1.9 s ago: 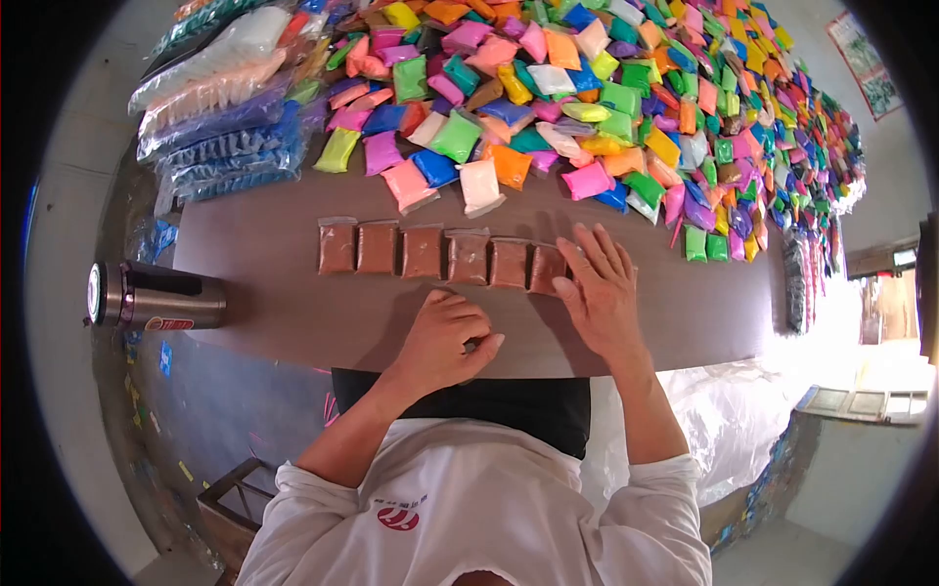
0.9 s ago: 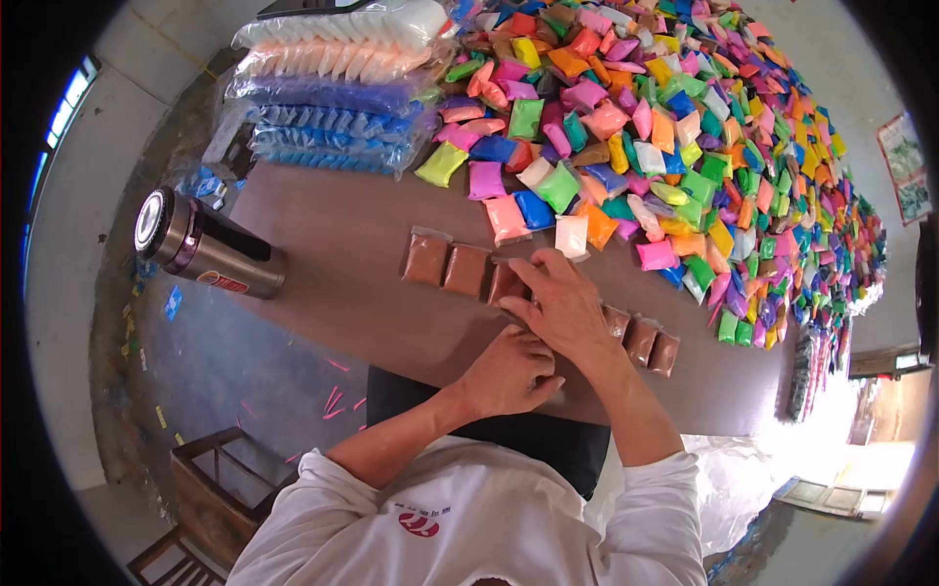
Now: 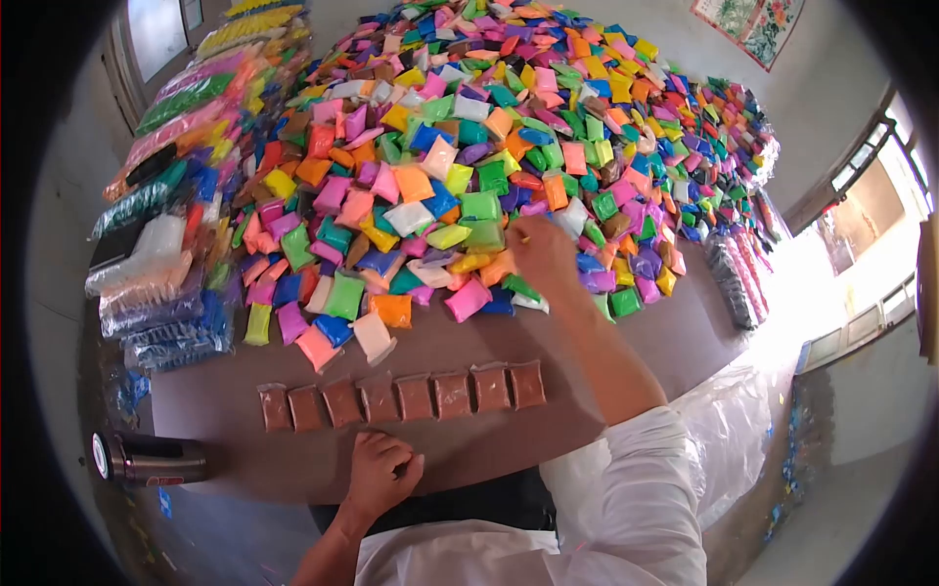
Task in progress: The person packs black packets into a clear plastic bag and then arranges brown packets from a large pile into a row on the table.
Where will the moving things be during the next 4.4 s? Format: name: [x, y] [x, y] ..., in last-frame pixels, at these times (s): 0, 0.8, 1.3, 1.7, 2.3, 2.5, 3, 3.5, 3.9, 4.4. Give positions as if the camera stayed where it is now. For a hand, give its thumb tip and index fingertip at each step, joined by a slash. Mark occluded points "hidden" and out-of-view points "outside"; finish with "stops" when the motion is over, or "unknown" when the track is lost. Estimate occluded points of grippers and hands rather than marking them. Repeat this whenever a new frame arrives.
brown clay packet: hidden hidden [558, 101] [608, 155] [578, 348] [581, 343] [582, 254] [624, 223] [606, 212] [596, 199]
right hand: [510, 234]/[512, 232] [559, 103]/[559, 103] [543, 105]/[546, 97] [611, 151]/[601, 149] [576, 345]/[570, 343] [579, 343]/[578, 344] [577, 262]/[596, 226] [612, 249]/[610, 225] [614, 225]/[611, 205] [592, 203]/[606, 203]

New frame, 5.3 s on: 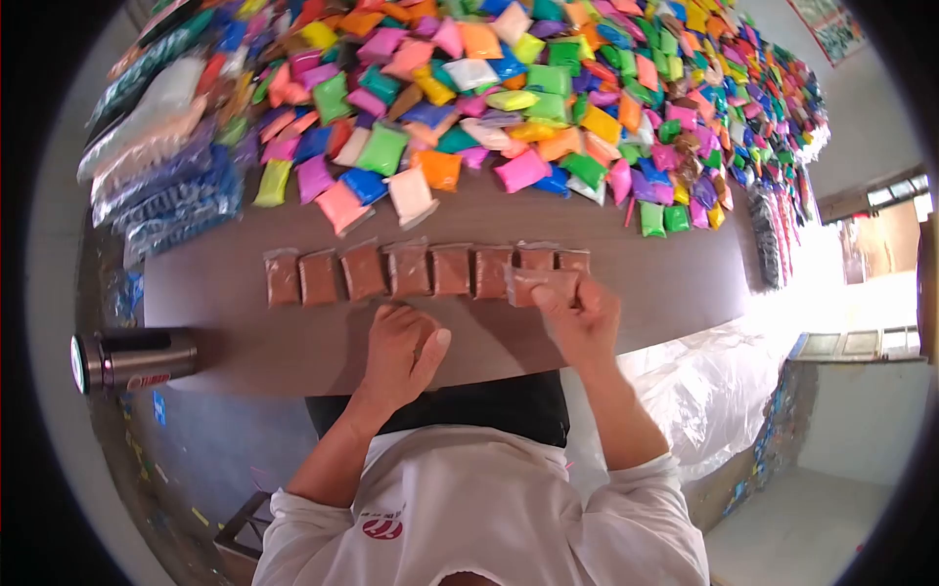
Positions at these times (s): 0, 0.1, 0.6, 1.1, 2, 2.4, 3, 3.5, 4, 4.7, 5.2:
brown clay packet: [540, 287] [484, 306] [453, 324] [623, 278] [604, 274] stops
brown clay packet: hidden hidden hidden hidden hidden hidden hidden [481, 43] [484, 41] [560, 39] [649, 238]
right hand: [531, 295]/[536, 274] [490, 316]/[493, 291] [462, 338]/[467, 315] [618, 287]/[618, 269] [627, 263]/[632, 256] [518, 131]/[520, 124] [485, 28]/[479, 15] [513, 22]/[483, 2] [477, 52]/[498, 44] [582, 37]/[566, 28] [649, 247]/[652, 226]

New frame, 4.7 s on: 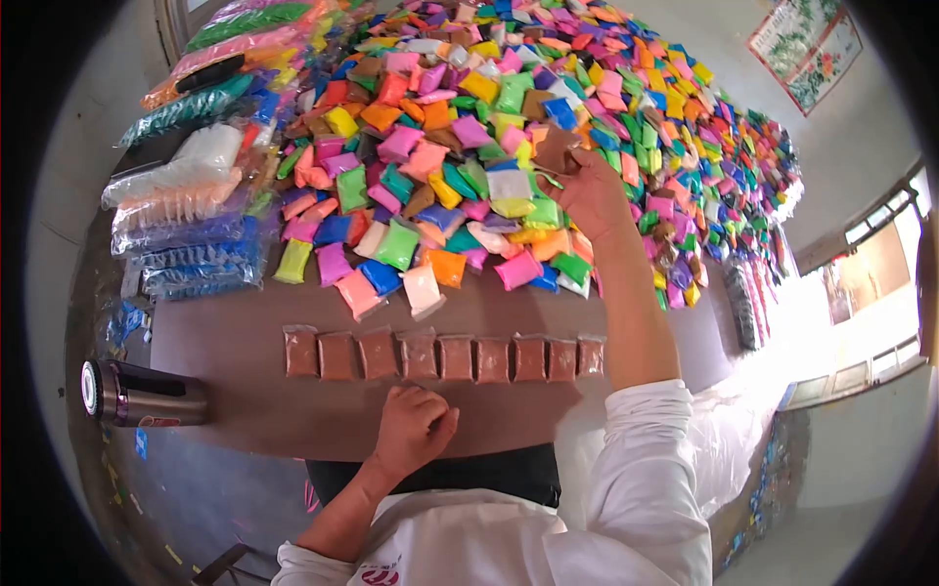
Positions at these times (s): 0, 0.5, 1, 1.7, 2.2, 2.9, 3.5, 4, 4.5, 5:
brown clay packet: [556, 151] [629, 323] [614, 352] [614, 358] [616, 356] hidden hidden hidden [617, 357] [617, 357]
brown clay packet: hidden hidden hidden hidden hidden hidden [448, 253] [448, 253] [450, 281] [464, 400]
right hand: [575, 153]/[561, 143] [628, 332]/[631, 313] [641, 376]/[642, 362] [624, 356]/[628, 344] [618, 358]/[628, 347] [457, 188]/[433, 157] [452, 78]/[470, 52] [478, 235]/[489, 232] [451, 300]/[456, 293] [458, 419]/[449, 399]

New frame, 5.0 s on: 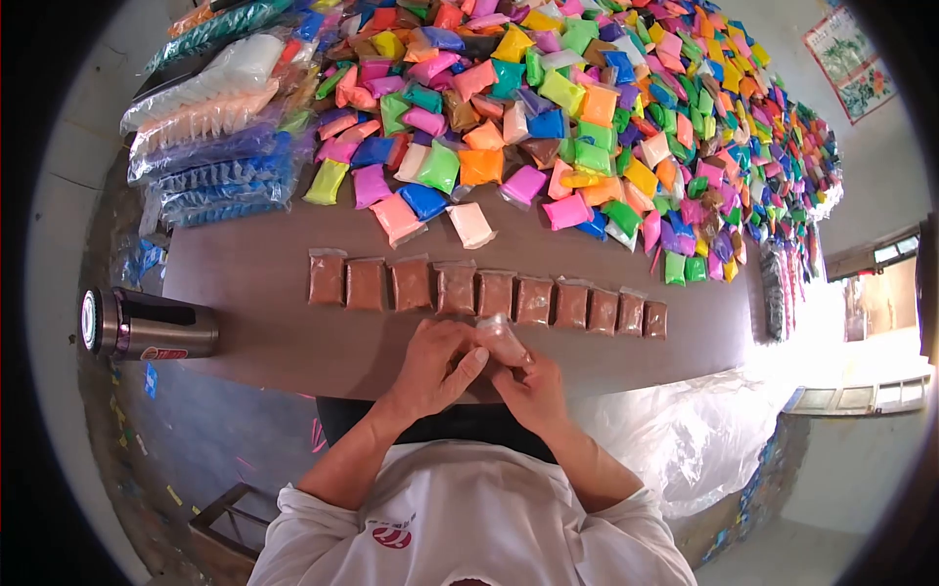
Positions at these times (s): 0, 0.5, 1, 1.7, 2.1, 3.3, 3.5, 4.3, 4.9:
brown clay packet: [502, 341] [486, 335] [485, 330] [498, 341] [500, 344] [284, 288] stops
brown clay packet: [541, 152] [541, 152] [541, 152] [541, 152] [541, 152] hidden hidden [543, 138] [489, 357]
left hand: [485, 354]/[481, 343] [487, 359]/[484, 343] [486, 358]/[481, 349] [492, 363]/[477, 358] [492, 364]/[480, 361] [491, 373]/[486, 336] [482, 367]/[474, 363] [485, 363]/[473, 364] [481, 356]/[473, 354]
right hand: [493, 362]/[486, 338] [476, 379]/[468, 382] [492, 352]/[490, 333] [496, 350]/[491, 347] [509, 361]/[507, 357] [288, 260]/[282, 233] [360, 205]/[364, 192] [534, 153]/[553, 130] [500, 371]/[475, 326]

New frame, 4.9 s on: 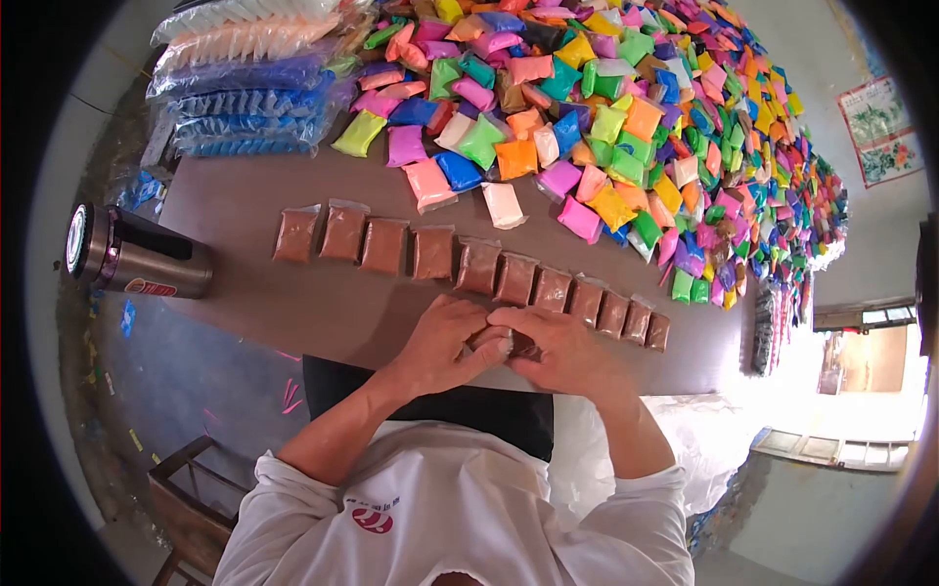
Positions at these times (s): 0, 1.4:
brown clay packet: [506, 341] [679, 346]
right hand: [514, 357]/[499, 307] [683, 340]/[696, 326]

